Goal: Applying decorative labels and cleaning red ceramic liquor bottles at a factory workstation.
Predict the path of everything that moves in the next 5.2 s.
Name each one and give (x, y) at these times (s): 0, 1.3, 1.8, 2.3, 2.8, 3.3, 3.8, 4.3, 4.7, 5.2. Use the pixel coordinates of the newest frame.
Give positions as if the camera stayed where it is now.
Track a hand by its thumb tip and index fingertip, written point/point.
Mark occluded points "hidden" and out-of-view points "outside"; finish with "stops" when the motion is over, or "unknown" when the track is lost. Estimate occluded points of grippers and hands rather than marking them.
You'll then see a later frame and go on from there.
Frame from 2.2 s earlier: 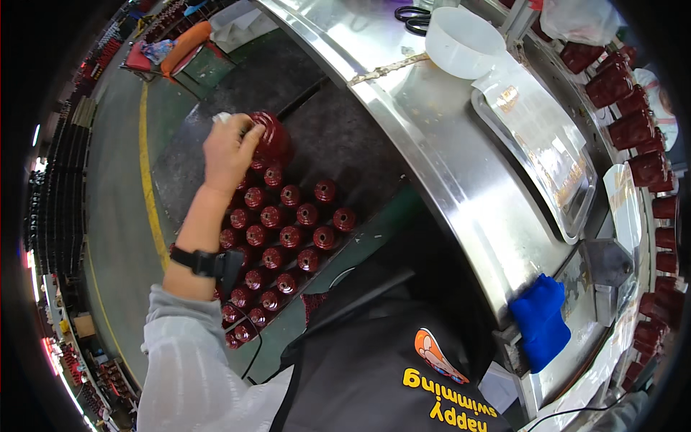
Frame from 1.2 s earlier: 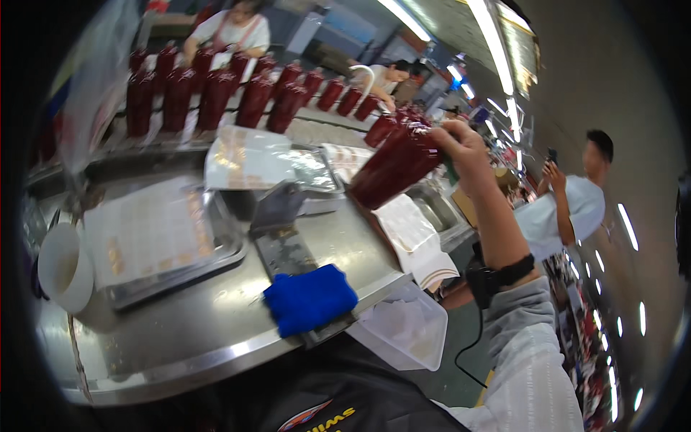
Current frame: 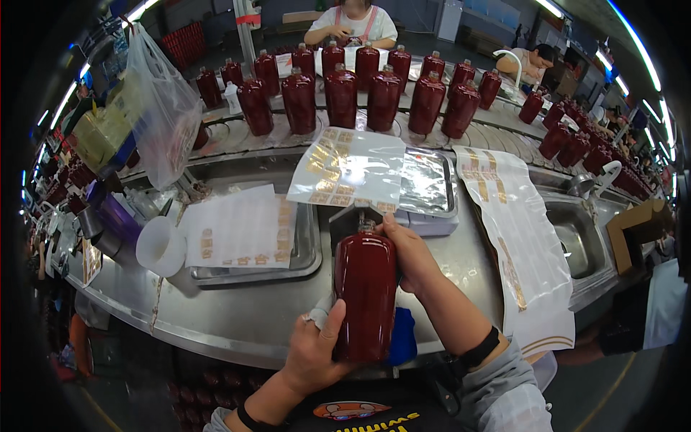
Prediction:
red ceramic bottle: (365, 294) (375, 288) (375, 291) (369, 292) (356, 289) (359, 287) (358, 284) (356, 280) (349, 276) (346, 275)
gold character decal: hidden hidden hidden hidden (289, 256) (407, 272) (407, 185) (407, 221) (386, 258) (359, 263)
small white wiping wad: (318, 316) hidden hidden hidden (280, 211) (313, 295) (314, 301) (311, 299) (305, 298) (304, 290)
left hand: (368, 358)/(341, 302) (223, 248)/(210, 237) (248, 219)/(245, 207) (238, 194)/(232, 196) (289, 250)/(286, 245) (364, 353)/(330, 279) (362, 350)/(325, 284) (358, 347)/(323, 282) (352, 339)/(318, 277) (344, 338)/(314, 275)
right hand: (387, 214)/(371, 233) (409, 298)/(400, 280) (406, 303)/(398, 288) (403, 307)/(395, 286) (374, 270)/(375, 228) (427, 251)/(435, 248) (408, 171)/(412, 166) (421, 216)/(431, 211) (400, 249)/(409, 243) (369, 250)/(380, 241)

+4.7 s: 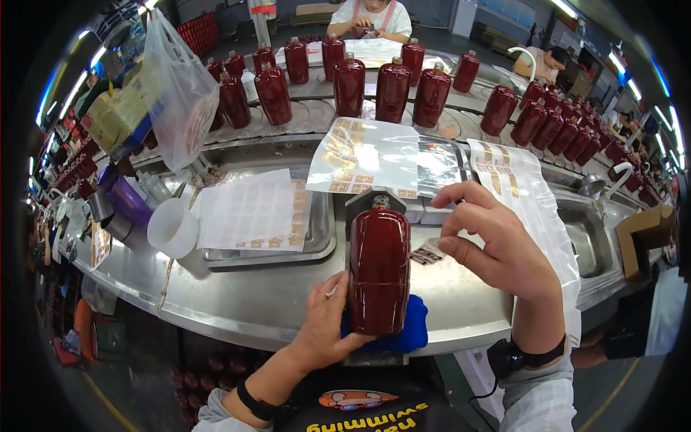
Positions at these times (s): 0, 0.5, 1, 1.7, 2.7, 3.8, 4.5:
red ceramic bottle: (379, 270) (374, 269) (372, 268) (364, 263) stops
gold character decal: (426, 254) (396, 257) (376, 254) (368, 246) stops
left hand: (378, 336)/(345, 270) (368, 334)/(340, 268) (372, 267)/(343, 226) (362, 259)/(341, 222) (365, 261)/(341, 224) (359, 259)/(338, 223) (366, 262)/(338, 224)
right hand: (441, 245)/(451, 239) (407, 244)/(419, 236) (375, 228)/(386, 222) (366, 218)/(378, 212) (370, 214)/(379, 210) (376, 257)/(394, 211) (376, 223)/(383, 215)

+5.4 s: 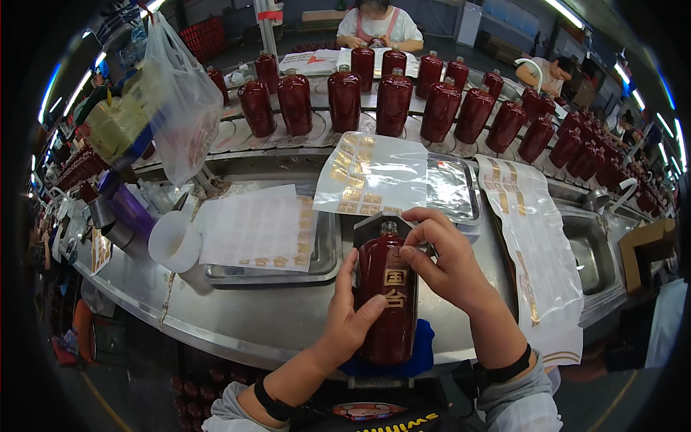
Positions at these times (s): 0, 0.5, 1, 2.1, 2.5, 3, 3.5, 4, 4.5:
red ceramic bottle: (387, 298) (400, 298) (403, 300) (402, 306) stops
gold character decal: (394, 280) (411, 281) (415, 282) (423, 308) (406, 178) (402, 176) (535, 214) (532, 237) (451, 314)
left hand: (382, 297)/(357, 252) (406, 302)/(368, 250) (411, 303)/(372, 252) (380, 296)/(371, 260) (384, 303)/(369, 265) (386, 305)/(370, 266) (376, 305)/(368, 264) (377, 304)/(370, 266) (384, 304)/(370, 263)
right hand: (403, 253)/(411, 245) (422, 251)/(426, 250) (426, 253)/(430, 250) (443, 290)/(455, 282) (405, 162)/(412, 158) (408, 163)/(411, 158) (535, 213)/(541, 211) (535, 229)/(537, 227) (465, 281)/(476, 273)

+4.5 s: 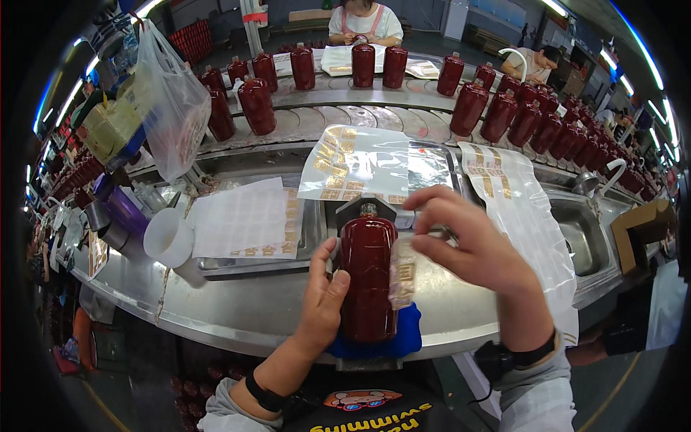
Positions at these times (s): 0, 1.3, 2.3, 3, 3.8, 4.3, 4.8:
gold character decal: (403, 273) (369, 256) stops
small white wiping wad: hidden hidden hidden hidden (344, 213) (353, 223) (354, 246)
left hand: (346, 273)/(337, 239) (365, 276)/(338, 232) (364, 277)/(337, 236) (360, 232)/(352, 222) (349, 239)/(346, 212) (360, 260)/(365, 219) (361, 290)/(369, 247)
right hand: (417, 243)/(428, 236) (374, 233)/(384, 228) (381, 225)/(384, 217) (385, 257)/(378, 226) (393, 256)/(395, 215) (403, 225)/(401, 221) (406, 227)/(405, 222)

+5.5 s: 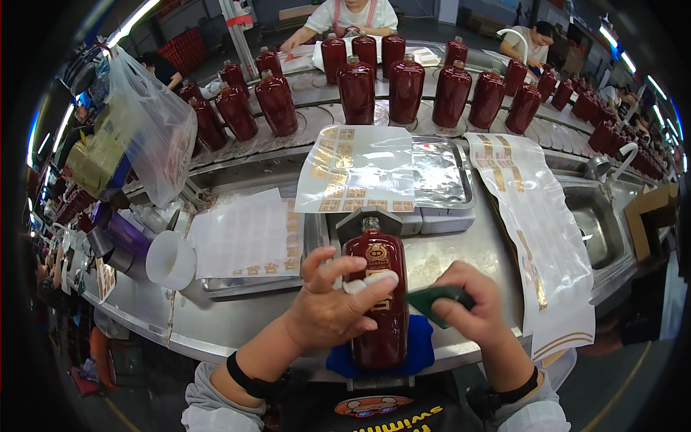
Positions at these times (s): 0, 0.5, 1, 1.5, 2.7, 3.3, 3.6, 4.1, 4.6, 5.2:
small white wiping wad: (373, 283) (366, 315) (351, 281) hidden (347, 224) stops
green squeegee card: (434, 301) (410, 297) (413, 286) (418, 282) (423, 265) (418, 267) (422, 261) (412, 257) (413, 257) hidden
left hand: (379, 325)/(386, 283) (380, 356)/(383, 315) (367, 323)/(360, 282) (364, 245)/(358, 233) (369, 254)/(367, 239) stops
right hand: (430, 313)/(427, 296) (413, 283)/(409, 278) (416, 276)/(412, 270) (420, 265)/(416, 265) (419, 249)/(415, 238) (413, 251)/(408, 240) (421, 243)/(418, 231) (413, 284)/(384, 254) (412, 282)/(385, 250) (410, 281)/(387, 249)

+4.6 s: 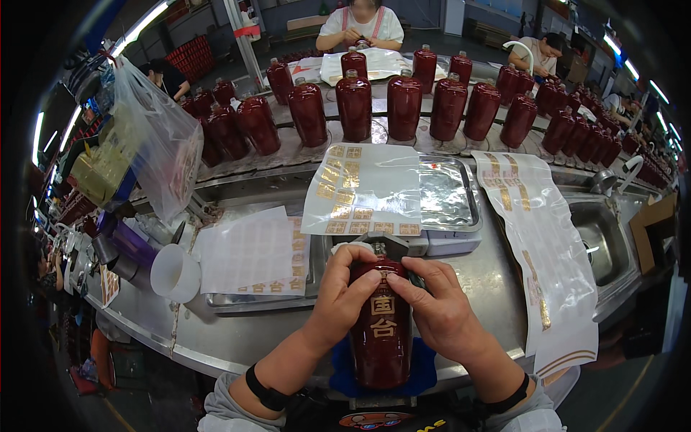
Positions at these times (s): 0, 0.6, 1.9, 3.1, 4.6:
small white wiping wad: (352, 247) (352, 247) (357, 285) (357, 299) (361, 303)
green squeegee card: (417, 281) hidden (418, 292) (406, 296) (417, 309)
left hand: (375, 276)/(373, 261) (374, 276)/(372, 262) (370, 311)/(369, 294) (368, 333)/(366, 296) (378, 353)/(386, 302)
right hand: (416, 305)/(389, 275) (414, 304)/(391, 274) (423, 273)/(417, 262) (410, 308)/(410, 293) (421, 290)/(416, 291)

